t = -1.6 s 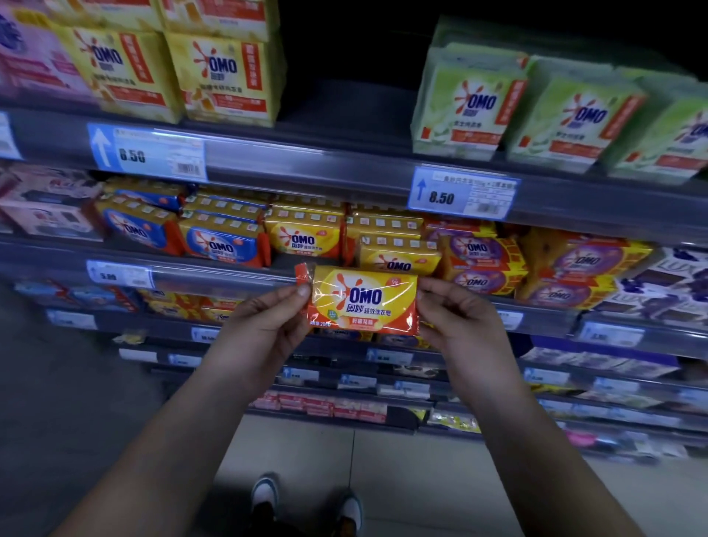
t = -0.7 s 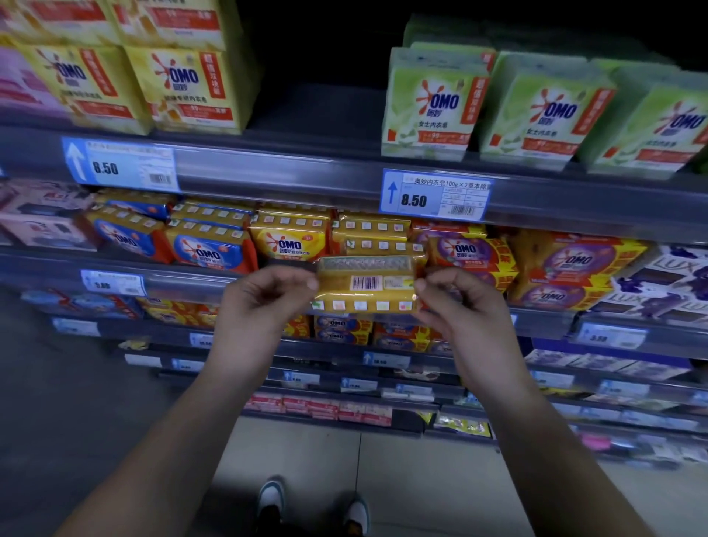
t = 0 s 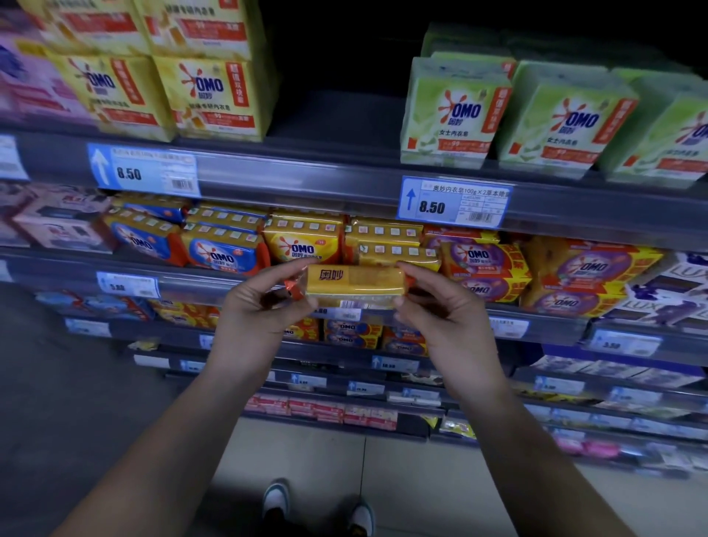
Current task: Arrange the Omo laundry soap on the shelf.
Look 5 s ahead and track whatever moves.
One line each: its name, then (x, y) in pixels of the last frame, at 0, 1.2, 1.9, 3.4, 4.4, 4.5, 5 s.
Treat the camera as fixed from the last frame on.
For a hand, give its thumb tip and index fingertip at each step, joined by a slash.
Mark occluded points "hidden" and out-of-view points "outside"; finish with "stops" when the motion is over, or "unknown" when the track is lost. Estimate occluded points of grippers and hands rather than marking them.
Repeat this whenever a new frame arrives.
yellow OMO soap bar: (354, 286) (310, 263) stops
blue OMO soap bar: (223, 250) (223, 250) (223, 250) (185, 281) (185, 234) (198, 238) (218, 254)
left hand: (315, 304)/(311, 260) (266, 287)/(257, 242) (192, 281)/(185, 250) (118, 269)/(118, 261) (134, 242)/(128, 212) (150, 250)/(151, 217) (186, 273)/(183, 236)
right hand: (393, 300)/(398, 265) (324, 301)/(348, 258) (247, 302)/(251, 263) (241, 273)/(239, 258) (226, 256)/(232, 229) (237, 259)/(241, 233) (244, 291)/(254, 261)

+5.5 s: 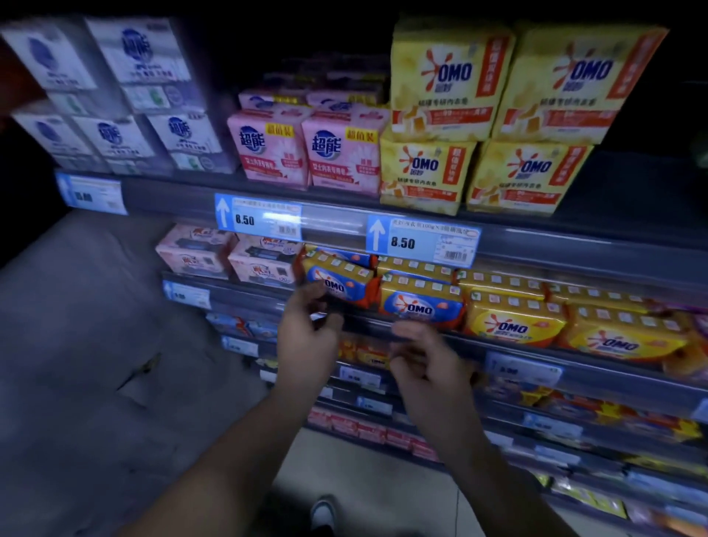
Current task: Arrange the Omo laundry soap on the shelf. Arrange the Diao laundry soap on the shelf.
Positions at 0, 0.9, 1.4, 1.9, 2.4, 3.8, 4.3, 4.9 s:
blue OMO soap bar: (338, 279) (317, 282) (318, 296) (318, 291) (312, 286) (345, 284) stops
pink Diao soap pack: (267, 260) (267, 260) (267, 260) (267, 260) (267, 260) (267, 260) (266, 263) (264, 295)
left hand: (329, 315)/(325, 289) (267, 263)/(269, 255) (267, 285)/(265, 277) (259, 288)/(258, 289) (270, 320)/(268, 279) (239, 292)/(226, 255) (236, 279)/(232, 255) (220, 308)/(216, 278)
right hand: (394, 356)/(391, 327) (344, 290)/(348, 285) (350, 295)/(348, 293) (365, 293)/(355, 296) (340, 307)/(343, 284) (275, 311)/(278, 284) (263, 296)/(275, 260) (276, 313)/(289, 282)

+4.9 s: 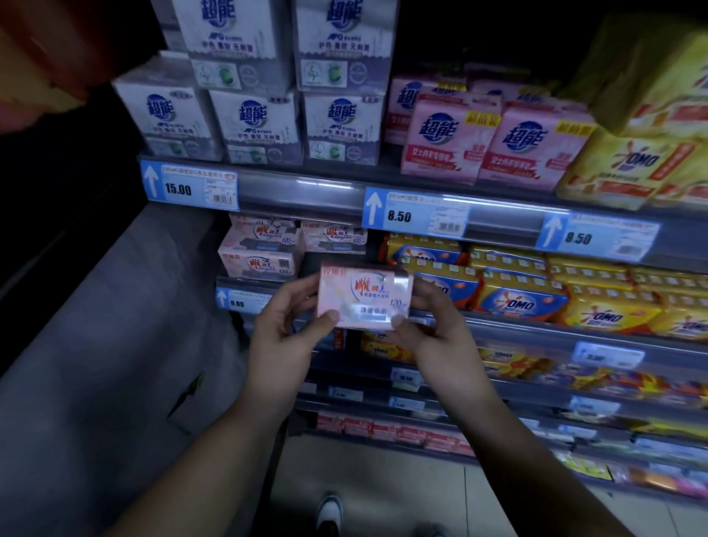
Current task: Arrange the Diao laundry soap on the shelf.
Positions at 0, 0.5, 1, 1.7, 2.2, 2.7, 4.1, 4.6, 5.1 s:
pink Diao soap pack: (365, 298) (381, 305) (359, 316) (338, 272) (339, 258) (349, 254) stops
pink Diao soap pack: (261, 251) (261, 251) (261, 251) (261, 251) (261, 251) (261, 251) (363, 287) (354, 294) (310, 300)
left hand: (335, 315)/(325, 282) (346, 328)/(329, 302) (303, 292)/(324, 314) (302, 264)/(316, 288) (315, 277)/(318, 253) (243, 273)/(228, 247) (334, 331)/(318, 282) (332, 333)/(307, 266) (258, 273)/(277, 316)
right hand: (394, 317)/(402, 283) (401, 335)/(411, 293) (400, 300)/(394, 310) (372, 297)/(364, 281) (358, 300)/(355, 271) (268, 308)/(290, 248) (405, 323)/(419, 299) (385, 319)/(392, 263) (347, 287)/(330, 293)

